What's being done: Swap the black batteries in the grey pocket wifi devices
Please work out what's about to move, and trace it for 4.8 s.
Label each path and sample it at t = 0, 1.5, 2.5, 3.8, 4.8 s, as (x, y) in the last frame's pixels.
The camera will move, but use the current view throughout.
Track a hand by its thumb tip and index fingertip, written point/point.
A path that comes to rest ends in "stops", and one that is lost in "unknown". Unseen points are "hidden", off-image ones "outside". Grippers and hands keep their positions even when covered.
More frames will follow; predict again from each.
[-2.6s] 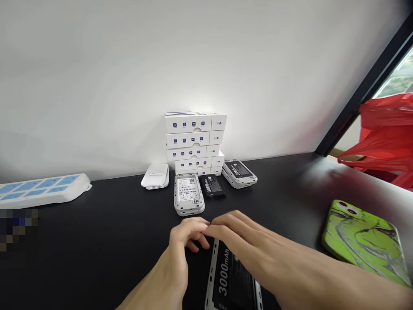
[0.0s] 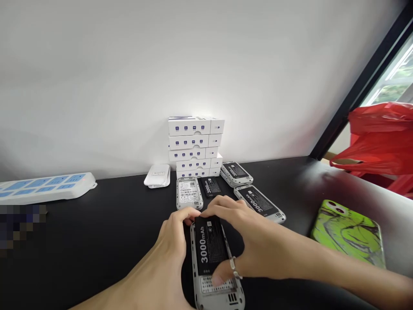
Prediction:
grey pocket wifi device: (216, 267) (239, 178) hidden (236, 169) (236, 169)
grey pocket wifi device: (189, 193) (187, 194) (201, 232) (199, 232) (262, 204)
black 3000mAh battery: (211, 244) hidden hidden (235, 167) (235, 167)
black 3000mAh battery: (211, 187) (211, 187) (212, 188) (199, 228) (262, 200)
left hand: outside/(195, 216) (190, 207)/(186, 179) (207, 277)/(197, 200) (208, 279)/(185, 188) (204, 243)/(191, 193)
right hand: (218, 288)/(201, 224) (229, 195)/(222, 180) (218, 206)/(201, 178) (205, 273)/(187, 203) (281, 221)/(256, 190)

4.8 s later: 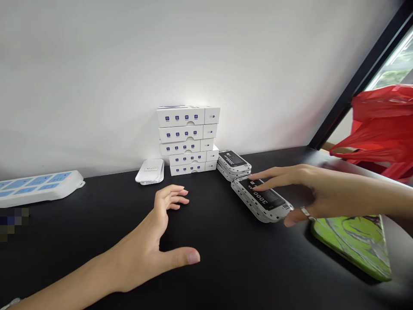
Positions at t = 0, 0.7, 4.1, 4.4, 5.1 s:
grey pocket wifi device: (234, 162) (239, 163) (213, 256) stops
black 3000mAh battery: (234, 159) (241, 161) (211, 249) stops
left hand: (198, 245)/(184, 190) (199, 245)/(185, 192) (199, 309)/(202, 209) outside/(198, 206) (199, 300)/(194, 201)
right hand: (282, 216)/(255, 184) (236, 176)/(240, 145) unknown

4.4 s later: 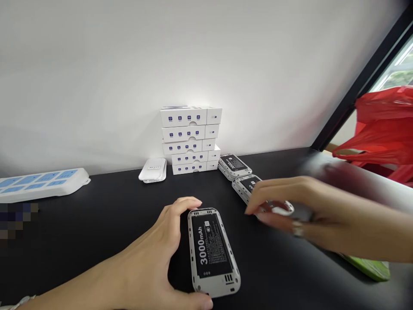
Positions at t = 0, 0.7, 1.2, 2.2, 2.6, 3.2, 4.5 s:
grey pocket wifi device: (212, 251) (212, 250) (206, 235) (187, 197) (188, 188) (188, 198) (188, 198)
grey pocket wifi device: (257, 191) (257, 191) (257, 191) (257, 191) (262, 196) (241, 252) (214, 249)
black 3000mAh battery: (211, 245) (209, 242) (216, 178) (210, 181) stops
black 3000mAh battery: (254, 185) (254, 185) (254, 185) (254, 185) (262, 192) (238, 243) (213, 181)
left hand: (200, 302)/(199, 204) (199, 293)/(195, 199) (199, 273)/(187, 193) (186, 215)/(182, 180) (184, 200)/(185, 176) (215, 292)/(207, 212) (214, 292)/(192, 214)
right hand: (270, 200)/(261, 208) (201, 247)/(207, 215) (212, 181)/(208, 181) (242, 187)/(235, 172) (286, 221)/(249, 180) (275, 299)/(230, 217) (213, 180)/(211, 177)

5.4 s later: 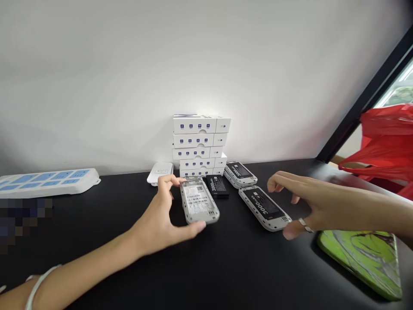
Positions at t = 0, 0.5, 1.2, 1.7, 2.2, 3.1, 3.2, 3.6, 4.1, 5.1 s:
grey pocket wifi device: (265, 208) (268, 208) (238, 265) (227, 261) (225, 255) (224, 259) (223, 259) (207, 212) (197, 186) (198, 185)
grey pocket wifi device: (199, 201) (196, 189) (198, 202) stops
grey pocket wifi device: (240, 172) (240, 172) (240, 172) (240, 172) (240, 172) (240, 172) (240, 172) (240, 172) (242, 172) (233, 265)
black 3000mAh battery: (264, 204) (267, 206) (235, 257) (225, 253) (224, 244) (223, 188) (222, 185) (219, 182) stops
black 3000mAh battery: (239, 170) (239, 170) (239, 170) (239, 170) (239, 170) (239, 170) (239, 170) (239, 170) (242, 171) (232, 258)
left hand: (201, 224)/(182, 190) (195, 204)/(182, 176) outside/(218, 222) outside/(211, 215) (219, 302)/(209, 216) outside/(204, 235) outside/(204, 233) (203, 247)/(186, 201) (193, 200)/(181, 170) outside/(221, 231)

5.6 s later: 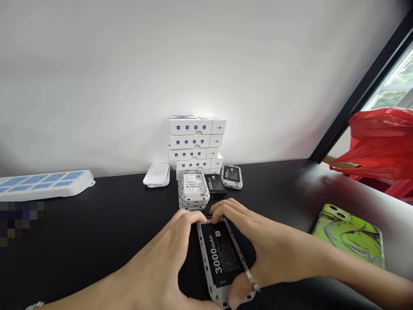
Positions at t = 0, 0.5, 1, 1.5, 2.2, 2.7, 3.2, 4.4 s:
grey pocket wifi device: (224, 260) (224, 261) (224, 261) (224, 261) (226, 263) (225, 261) (210, 214) (193, 181)
grey pocket wifi device: (232, 177) (232, 177) (232, 177) (232, 177) (232, 177) (232, 177) (233, 175) (243, 278)
black 3000mAh battery: (222, 253) (223, 254) (223, 254) (223, 254) (237, 218) (220, 182) (214, 181) (214, 181)
black 3000mAh battery: (232, 174) (232, 174) (232, 174) (232, 174) (232, 174) (232, 173) (232, 173) (238, 268)
left hand: (218, 309)/(208, 223) outside/(209, 226) (215, 306)/(207, 225) (214, 308)/(208, 225) outside/(204, 224) outside/(206, 225) (200, 251)/(185, 200) (228, 290)/(210, 232)
right hand: (238, 304)/(215, 229) outside/(221, 234) outside/(219, 231) (242, 308)/(220, 231) (231, 212)/(223, 189) (217, 201)/(213, 180) (228, 193)/(225, 162) outside/(229, 232)

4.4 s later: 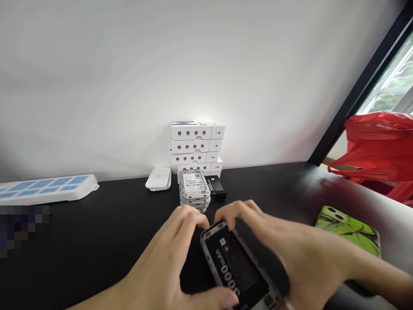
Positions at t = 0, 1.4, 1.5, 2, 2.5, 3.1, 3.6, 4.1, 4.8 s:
grey pocket wifi device: (240, 271) (221, 270) (221, 271) (219, 267) (217, 194) (195, 181) (196, 181) (214, 221) (232, 284)
black 3000mAh battery: (237, 267) (231, 190) (225, 189) (217, 183) stops
left hand: (229, 287)/(210, 233) outside/(208, 227) outside/(207, 228) outside/(203, 241) (200, 257)/(190, 269) (217, 290)/(202, 293) (189, 179)/(184, 182) (200, 211)/(182, 237) (243, 304)/(208, 253)
right hand: outside/(229, 232) (226, 188)/(226, 185) (222, 200)/(219, 184) (223, 205)/(238, 213) (221, 188)/(245, 202) (246, 162)/(263, 177) (255, 164)/(271, 178) (252, 168)/(267, 181) (216, 185)/(225, 178)

